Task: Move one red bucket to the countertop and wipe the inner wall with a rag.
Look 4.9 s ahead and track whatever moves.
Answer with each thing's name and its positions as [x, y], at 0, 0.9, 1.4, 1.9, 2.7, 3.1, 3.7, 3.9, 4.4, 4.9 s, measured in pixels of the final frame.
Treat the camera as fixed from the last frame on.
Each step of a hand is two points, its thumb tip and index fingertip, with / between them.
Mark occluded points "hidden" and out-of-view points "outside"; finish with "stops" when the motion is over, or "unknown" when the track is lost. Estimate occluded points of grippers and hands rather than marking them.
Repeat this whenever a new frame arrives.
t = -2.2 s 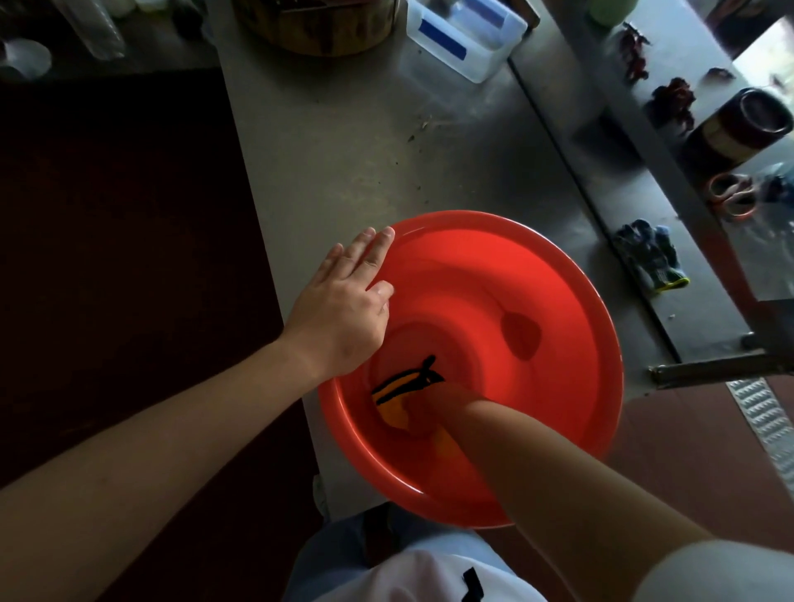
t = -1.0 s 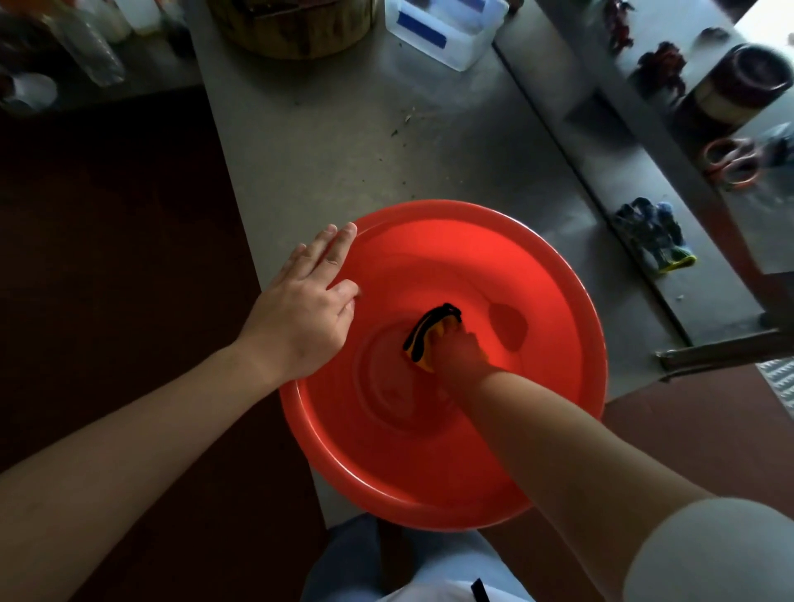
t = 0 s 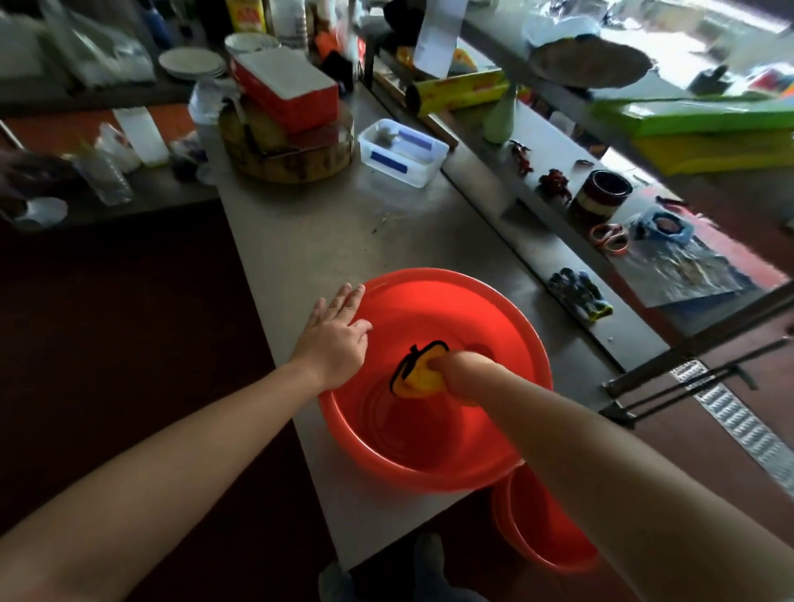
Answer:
red plastic bucket with wire handle: [434, 379] [456, 409] [450, 437] [442, 447] [515, 511] [499, 559] [516, 563] [519, 561] [501, 552] [498, 559]
yellow rag with black trim: [419, 371] [566, 344] [607, 380] [599, 396] [588, 384] [521, 438] [554, 421] [598, 408] [552, 474] [541, 471]
left hand: [365, 331]/[372, 327] [537, 441]/[512, 418] [435, 496]/[445, 466] [494, 502]/[480, 459] [464, 431]/[444, 405] [428, 457]/[425, 422] [480, 531]/[444, 432] [483, 496]/[454, 421] [461, 422]/[450, 400] [464, 451]/[438, 389]
right hand: [425, 375]/[431, 372] [607, 354]/[577, 305] [654, 400]/[628, 345] [652, 420]/[627, 365] [623, 416]/[611, 356] [541, 487]/[506, 429] [593, 448]/[571, 392] [642, 437]/[627, 376] [561, 517]/[527, 461] [513, 525]/[506, 462]

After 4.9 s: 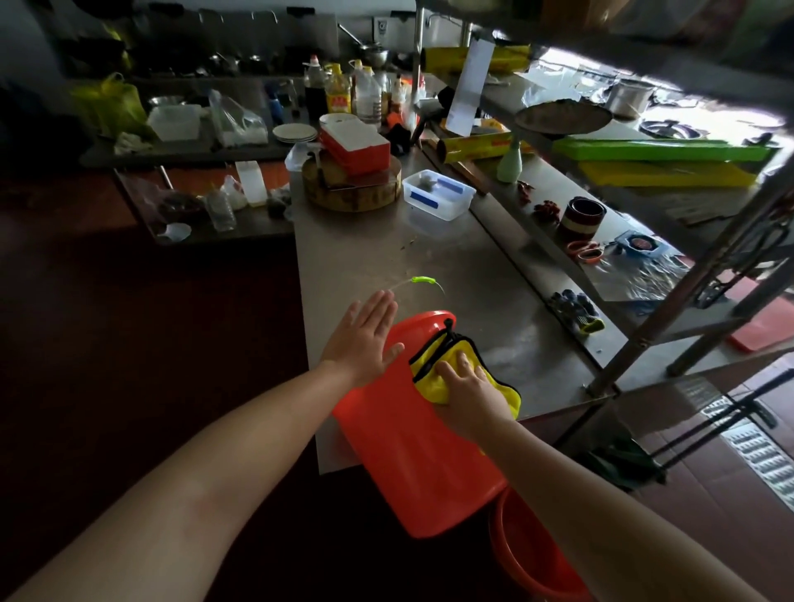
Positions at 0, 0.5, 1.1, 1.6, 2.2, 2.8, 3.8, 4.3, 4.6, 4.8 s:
red plastic bucket with wire handle: [416, 426] [413, 421] [376, 417] [375, 416] [374, 414] [374, 412] [382, 404] stops
yellow rag with black trim: [459, 374] [455, 373] [395, 392] [388, 395] [375, 393] [425, 382] [370, 420] [433, 405] [443, 405] [440, 404]
left hand: [399, 342]/[389, 301] [380, 331]/[388, 318] [348, 324]/[358, 313] [327, 336]/[337, 321] [328, 335]/[341, 323] [329, 331]/[343, 320] [326, 336]/[336, 322] [333, 333]/[343, 320] [340, 338]/[348, 313] [361, 377]/[360, 336]
right hand: [433, 408]/[435, 365] [413, 394]/[430, 354] [351, 394]/[360, 367] [342, 397]/[352, 357] [328, 400]/[335, 359] [411, 350]/[421, 332] [330, 445]/[326, 402] [406, 389]/[417, 353] [420, 384]/[432, 354] [417, 385]/[429, 354]

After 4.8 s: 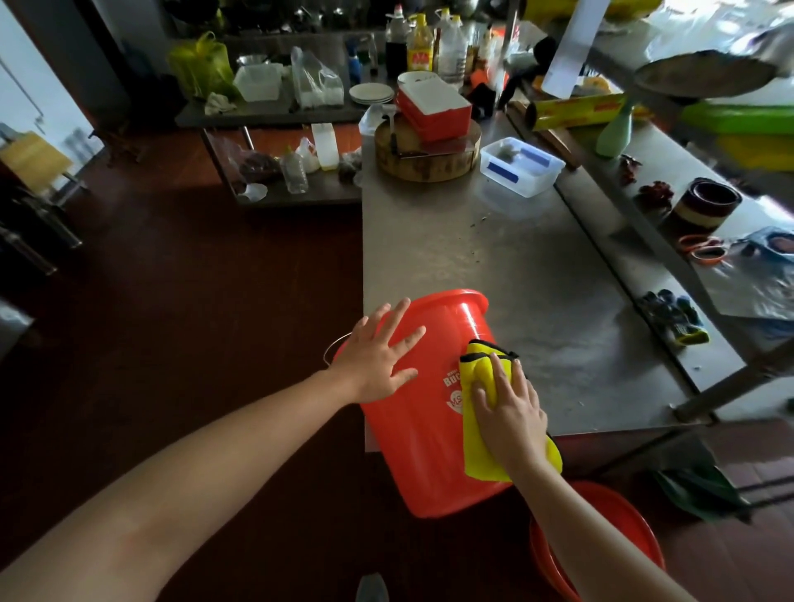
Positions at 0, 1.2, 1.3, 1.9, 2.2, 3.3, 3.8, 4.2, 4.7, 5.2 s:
yellow rag with black trim: [500, 412] [512, 424] [490, 430] [487, 450] [518, 448] [418, 369] [465, 437] [458, 406] [450, 382] [485, 446]
left hand: [416, 370]/[420, 325] [393, 366]/[435, 313] [392, 365]/[434, 314] [382, 369]/[423, 317] [382, 370]/[423, 318] [381, 312]/[396, 295] [377, 314]/[396, 295] [375, 373]/[393, 293] [381, 383]/[390, 294] [380, 382]/[392, 293]
right hand: [476, 387]/[493, 355] [484, 409]/[505, 371] [449, 434]/[465, 388] [454, 476]/[460, 422] [501, 438]/[518, 398] [381, 386]/[376, 347] [428, 460]/[429, 410] [418, 409]/[425, 366] [412, 382]/[423, 339] [449, 454]/[458, 408]

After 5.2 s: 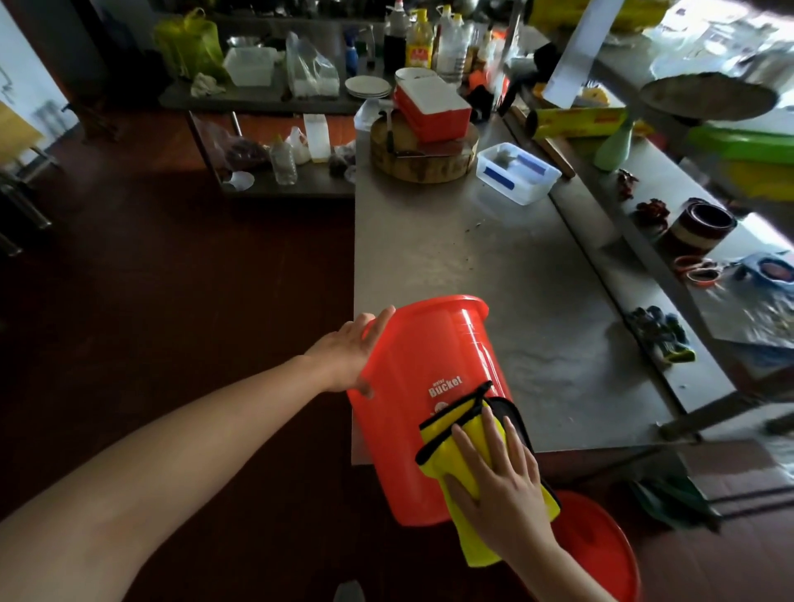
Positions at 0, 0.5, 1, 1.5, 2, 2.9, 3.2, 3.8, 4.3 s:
red plastic bucket with wire handle: [432, 407] [426, 401] [439, 395] [431, 392] [427, 393] [395, 399] [425, 408] [438, 415] [422, 413]
yellow rag with black trim: [484, 472] [444, 363] [478, 459] [470, 421] [458, 375] [432, 444] [452, 425] [447, 416] [446, 384]
left hand: [374, 398]/[391, 305] [364, 400]/[371, 306] [377, 369]/[399, 289] [412, 336]/[442, 285] [378, 345]/[405, 289] [434, 294]/[439, 291] [424, 302]/[437, 302] [412, 312]/[423, 301] [396, 315]/[401, 311]
right hand: [446, 479]/[456, 429] [406, 352]/[422, 312] [443, 460]/[459, 411] [435, 401]/[457, 361] [426, 355]/[449, 321] [397, 433]/[418, 385] [416, 408]/[439, 363] [403, 402]/[424, 358] [410, 369]/[427, 330]

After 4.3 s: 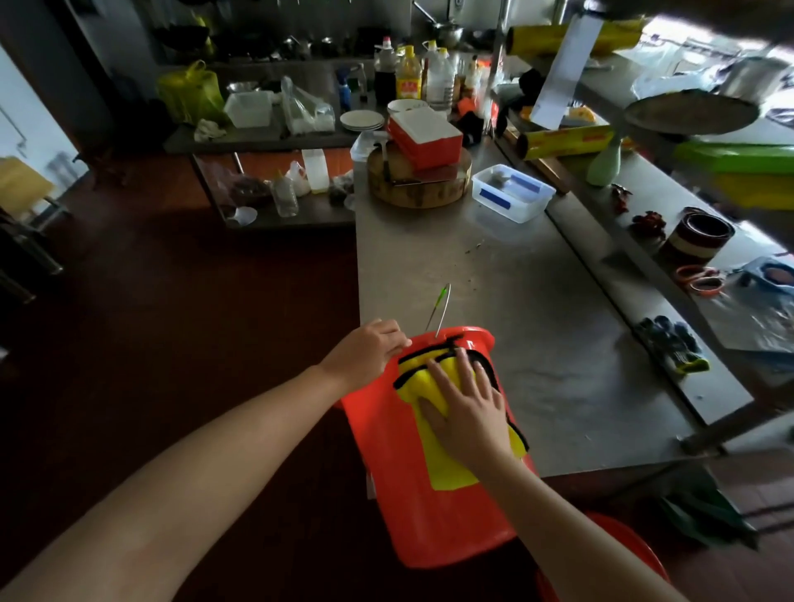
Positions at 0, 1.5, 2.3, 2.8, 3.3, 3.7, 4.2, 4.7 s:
red plastic bucket with wire handle: [434, 444] [438, 445] [439, 442] [452, 437] [445, 436] [456, 430] [447, 435] [447, 437]
yellow rag with black trim: [457, 413] [496, 442] [447, 472] [460, 474] [522, 477] [460, 487] [519, 487] [479, 484]
left hand: [402, 347]/[407, 342] [399, 349]/[404, 342] [392, 354]/[419, 340] [420, 351]/[466, 330] [411, 354]/[466, 328] [410, 355]/[466, 329] [412, 353]/[460, 327] [439, 341]/[452, 332]
right hand: [420, 400]/[434, 359] [485, 416]/[498, 387] [408, 482]/[409, 436] [417, 488]/[416, 441] [498, 462]/[509, 419] [421, 529]/[412, 477] [505, 483]/[512, 440] [438, 494]/[442, 450]

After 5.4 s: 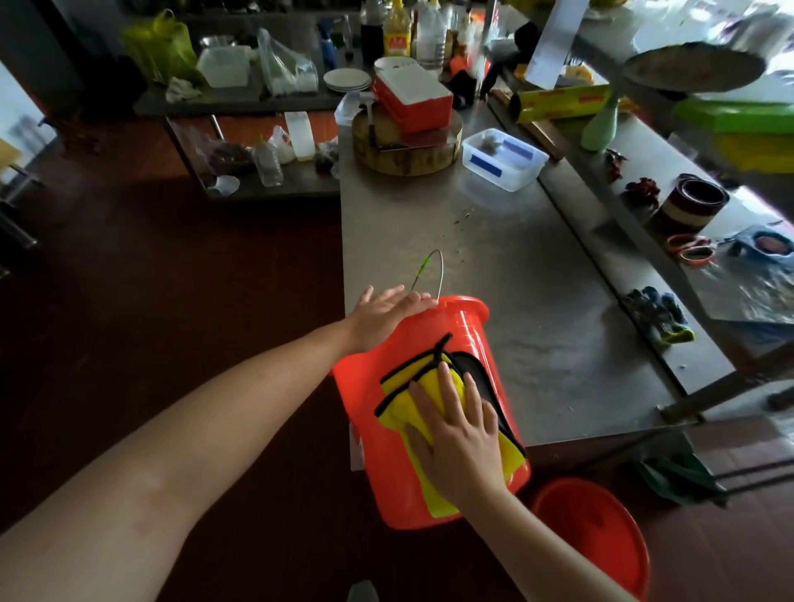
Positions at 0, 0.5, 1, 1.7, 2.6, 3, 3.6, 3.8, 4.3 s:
red plastic bucket with wire handle: [428, 410] [429, 413] [425, 401] [434, 405] [418, 386] [414, 389] [396, 389] [395, 390] [382, 397]
yellow rag with black trim: [448, 426] [448, 452] [430, 376] [458, 438] [459, 445] [448, 454] [418, 350] [424, 383] [422, 456]
left hand: [416, 295]/[439, 300] [367, 374]/[352, 319] [364, 357]/[355, 316] [341, 339]/[362, 299] [344, 322]/[353, 296] [386, 308]/[408, 274] [348, 307]/[372, 278] [337, 316]/[366, 282] [359, 299]/[360, 287]
right hand: [406, 428]/[416, 386] [402, 454]/[410, 412] [391, 366]/[404, 326] [417, 435]/[428, 394] [424, 449]/[434, 404] [407, 461]/[417, 418] [385, 333]/[398, 301] [390, 373]/[404, 335] [383, 461]/[393, 416]

